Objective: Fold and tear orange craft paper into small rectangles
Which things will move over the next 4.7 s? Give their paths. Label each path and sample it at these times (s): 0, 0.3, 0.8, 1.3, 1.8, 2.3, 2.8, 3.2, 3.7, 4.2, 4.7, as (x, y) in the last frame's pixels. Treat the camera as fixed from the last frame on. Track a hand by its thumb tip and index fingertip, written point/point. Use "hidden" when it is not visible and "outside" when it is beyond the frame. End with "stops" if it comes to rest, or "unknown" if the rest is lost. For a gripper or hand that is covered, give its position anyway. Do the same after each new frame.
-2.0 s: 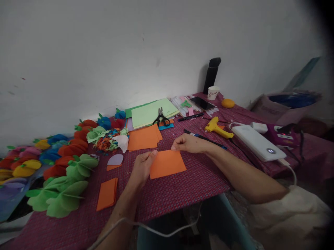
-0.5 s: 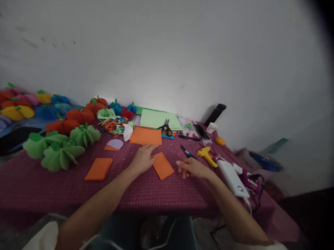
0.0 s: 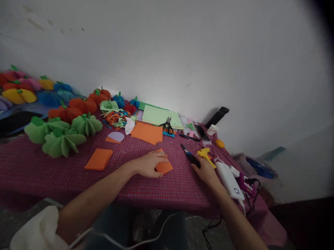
black and blue utility knife: (192, 158) (191, 167) (191, 188) (186, 185) (184, 180) (187, 180) (187, 179) (187, 176) (187, 176) (183, 173) (184, 171)
left hand: (161, 175)/(170, 163) (160, 174)/(169, 167) (162, 169)/(168, 167) (166, 163)/(170, 160) (167, 170)/(172, 159) unknown
right hand: (194, 164)/(194, 156) (197, 174)/(191, 162) (200, 198)/(189, 182) (193, 194)/(184, 179) (191, 189)/(184, 174) (194, 188)/(187, 175) (193, 187)/(186, 173) (192, 183)/(185, 171) (193, 183)/(186, 170) (190, 179)/(182, 167) (190, 177)/(182, 165)

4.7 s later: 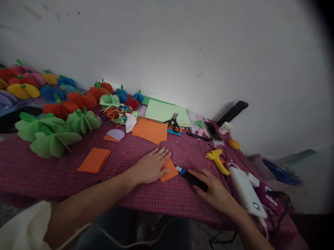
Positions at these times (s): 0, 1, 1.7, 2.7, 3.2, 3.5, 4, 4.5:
black and blue utility knife: (191, 178) (186, 169) (187, 168) (186, 166) (183, 165) (184, 165) (188, 164) (187, 156)
right hand: (198, 186)/(189, 171) (193, 177)/(184, 163) (192, 175)/(184, 162) (189, 173)/(183, 161) (187, 172)/(181, 160) (188, 171)/(182, 159) (192, 170)/(188, 158) (192, 160)/(191, 152)

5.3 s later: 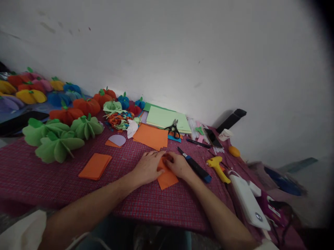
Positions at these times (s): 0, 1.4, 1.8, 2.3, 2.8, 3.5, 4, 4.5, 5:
orange paper sheet: (166, 174) (160, 141) (168, 153) (170, 160) (170, 160) (171, 158) (170, 157) (166, 152) (166, 153)
left hand: (163, 171)/(166, 153) (158, 144)/(157, 150) (165, 152)/(169, 153) (166, 155)/(170, 150) (163, 156)/(167, 156) (168, 157)/(171, 154) (168, 158)/(170, 154) (166, 154)/(166, 149) (166, 153)/(169, 153)
right hand: (166, 161)/(164, 156) (184, 145)/(183, 150) (175, 153)/(171, 151) (178, 155)/(173, 154) (179, 156)/(173, 156) (181, 155)/(175, 154) (181, 154)/(175, 152) (174, 157)/(174, 163) (174, 157)/(174, 163)

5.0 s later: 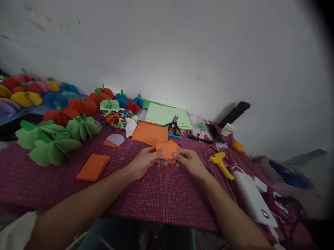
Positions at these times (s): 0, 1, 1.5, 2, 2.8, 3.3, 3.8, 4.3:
orange paper sheet: (166, 151) (166, 152) (163, 157) (163, 156) (167, 159) (167, 161) (176, 155) (169, 154)
left hand: (165, 151)/(168, 151) (168, 158)/(169, 162) (165, 153)/(168, 154) (163, 150)/(166, 153) (165, 154)/(168, 155) (168, 153)/(170, 158) (165, 149)/(169, 155) (165, 151)/(167, 159)
right hand: (174, 155)/(174, 161) (170, 158)/(169, 163) (167, 162)/(167, 167) (167, 162)/(167, 167) (177, 154)/(178, 155) (173, 155)/(173, 158) (183, 150)/(184, 153) (177, 157)/(176, 162)

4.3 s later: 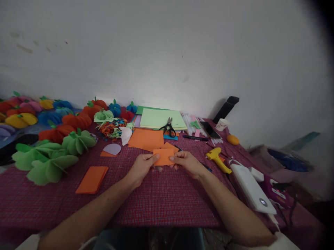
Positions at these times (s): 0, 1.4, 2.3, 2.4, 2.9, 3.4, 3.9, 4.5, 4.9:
orange paper sheet: (164, 157) (166, 152) (164, 162) (163, 163) (161, 174) (163, 172) (164, 172) (171, 164) (166, 165)
left hand: (159, 154)/(163, 162) (158, 158)/(163, 158) (158, 153)/(164, 155) (160, 156)/(165, 157) (165, 165)/(166, 168) (164, 164)/(163, 171) (164, 164)/(163, 172) (161, 162)/(162, 169) (162, 158)/(166, 161)
right hand: (171, 159)/(172, 164) (174, 153)/(174, 160) (170, 160)/(177, 166) (169, 162)/(178, 167) (165, 171)/(172, 175) (167, 169)/(176, 173) (169, 161)/(168, 166) (178, 153)/(178, 157) (173, 155)/(173, 159)

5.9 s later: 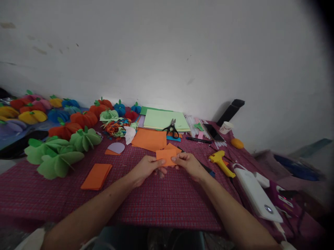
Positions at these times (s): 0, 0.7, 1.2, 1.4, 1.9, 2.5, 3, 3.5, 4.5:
orange paper sheet: (166, 158) (168, 163) (168, 163) (169, 168) (170, 168) (172, 170) (173, 167) (169, 167) (168, 168)
left hand: (166, 160)/(167, 169) (163, 159)/(162, 163) (165, 161)/(164, 166) (166, 165)/(161, 172) (168, 169)/(158, 173) (168, 171)/(158, 178) (169, 171)/(167, 178) (167, 166)/(158, 173) (166, 165)/(156, 171)
right hand: (173, 159)/(173, 165) (172, 165)/(168, 164) (172, 160)/(169, 159) (172, 160)/(169, 161) (172, 161)/(170, 165) (172, 161)/(170, 162) (176, 157)/(174, 159) (170, 163)/(168, 163) (173, 160)/(170, 159)

